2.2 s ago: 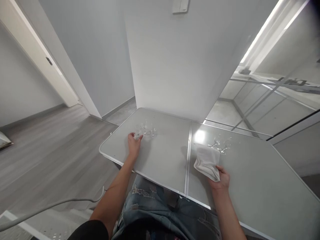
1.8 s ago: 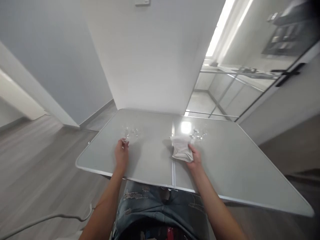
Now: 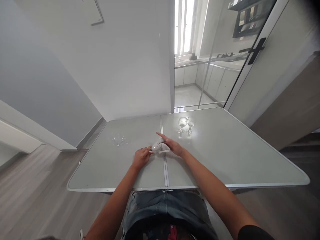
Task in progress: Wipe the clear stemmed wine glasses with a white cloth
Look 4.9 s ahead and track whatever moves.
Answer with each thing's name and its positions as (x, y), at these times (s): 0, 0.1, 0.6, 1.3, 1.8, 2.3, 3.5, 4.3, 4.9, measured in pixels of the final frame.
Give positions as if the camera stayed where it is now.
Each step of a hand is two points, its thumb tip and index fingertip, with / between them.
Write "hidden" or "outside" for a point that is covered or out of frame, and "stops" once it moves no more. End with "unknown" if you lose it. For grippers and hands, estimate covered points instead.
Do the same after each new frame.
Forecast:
right hand: (165, 140)/(158, 134) (163, 143)/(157, 136) (166, 149)/(158, 135) (165, 151)/(156, 137) (163, 146)/(158, 136) (163, 142)/(158, 135) (159, 145)/(153, 139) (158, 144)/(153, 138) (161, 141)/(156, 137)

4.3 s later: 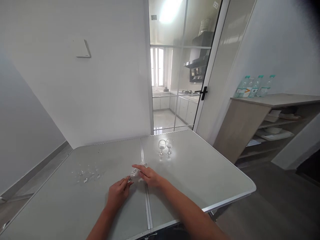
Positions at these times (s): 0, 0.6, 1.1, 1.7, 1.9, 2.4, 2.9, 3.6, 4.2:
white cloth: (137, 174) (140, 175) (142, 170) (140, 171) (143, 171) (145, 167) (140, 168) (132, 166) (135, 173)
clear stemmed wine glass: (134, 175) (137, 177) (139, 171) (139, 171) (141, 172) (142, 170) (138, 172) (138, 168) (137, 171)
left hand: (130, 183)/(131, 178) (131, 183)/(132, 178) (134, 177)/(134, 173) (136, 176)/(135, 172) (136, 177)/(136, 172) (135, 176)/(135, 172) (135, 179)/(136, 177) (136, 175)/(136, 181) (136, 179)/(135, 187)
right hand: (139, 172)/(133, 166) (142, 169)/(137, 165) (145, 164)/(140, 161) (145, 167)/(140, 160) (146, 164)/(142, 161) (150, 162)/(146, 158) (147, 162)/(144, 161) (133, 174)/(133, 170) (134, 174)/(136, 163)

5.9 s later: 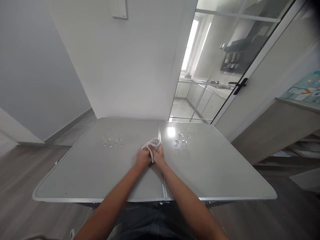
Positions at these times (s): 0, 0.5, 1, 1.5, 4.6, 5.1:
white cloth: (151, 148) (150, 158) (151, 151) (150, 154) hidden hidden
clear stemmed wine glass: (154, 147) (149, 146) (146, 147) stops
left hand: (149, 155)/(152, 155) (144, 143)/(148, 141) (149, 148)/(146, 141) (149, 147)/(147, 141) (145, 144)/(146, 139) (145, 143)/(146, 138)
right hand: (150, 146)/(153, 143) (151, 148)/(149, 150) (149, 152)/(150, 150) (149, 154)/(150, 152) unknown

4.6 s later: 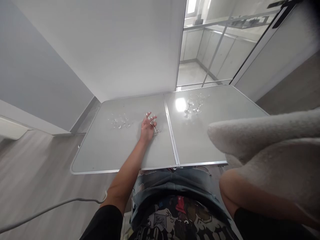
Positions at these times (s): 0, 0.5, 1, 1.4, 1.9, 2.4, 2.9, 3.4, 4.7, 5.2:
white cloth: hidden hidden (171, 117) (158, 124) (159, 128) (160, 125) (163, 123) (165, 125) (166, 119) (167, 117)
clear stemmed wine glass: (152, 123) (152, 123) (152, 122) (152, 120) (155, 121) (155, 122) (151, 120) (153, 121) (166, 124) (162, 121)
left hand: (150, 120)/(150, 114) (149, 119)/(150, 114) (148, 119)/(149, 113) (154, 121)/(152, 114) (154, 121)/(155, 115) (155, 122)/(154, 116) (149, 121)/(148, 114) (156, 123)/(149, 115) (166, 131)/(163, 137) (160, 122)/(159, 130)

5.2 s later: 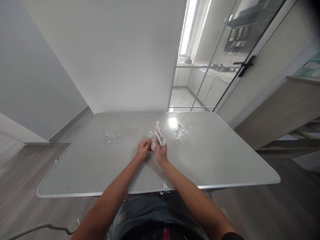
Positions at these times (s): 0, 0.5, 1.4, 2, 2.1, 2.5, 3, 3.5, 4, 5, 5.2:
white cloth: (158, 136) (160, 140) (171, 138) (160, 150) (159, 149) (205, 136) (198, 134) (198, 135) (199, 138) (204, 139) (192, 137)
clear stemmed wine glass: (154, 139) (155, 142) (161, 145) (157, 140) (158, 139) (206, 128) (196, 127) (196, 128) (192, 130) (196, 128) (196, 128)
clear stemmed wine glass: (118, 135) (118, 135) (118, 135) (118, 135) (118, 135) (118, 135) (118, 135) (118, 135) (118, 135) (117, 135) (131, 132)
left hand: (151, 140)/(150, 148) (153, 147)/(151, 149) (156, 148)/(154, 149) (157, 145)/(159, 144) (157, 145)/(160, 143) (159, 145)/(161, 146) (160, 146)/(162, 147) (160, 147)/(162, 148) (132, 137)/(132, 138) (120, 137)/(119, 138) (132, 136)/(132, 137)
right hand: (156, 137)/(155, 132) (158, 136)/(155, 132) (166, 134)/(165, 136) (154, 148)/(157, 152) (154, 147)/(156, 151) (200, 132)/(200, 135) (195, 130)/(196, 132) (194, 131)/(196, 132) (193, 133)/(197, 133) (197, 136)/(200, 135) unknown

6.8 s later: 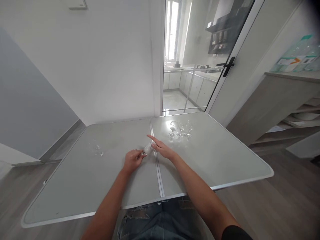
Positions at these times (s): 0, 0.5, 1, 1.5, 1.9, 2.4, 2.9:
clear stemmed wine glass: (147, 150) (147, 146) (149, 150) (149, 148) (151, 149) stops
right hand: (153, 144)/(148, 136) (155, 138)/(151, 137) (155, 141)/(149, 138) (155, 139)/(152, 135) (154, 142)/(148, 141) stops

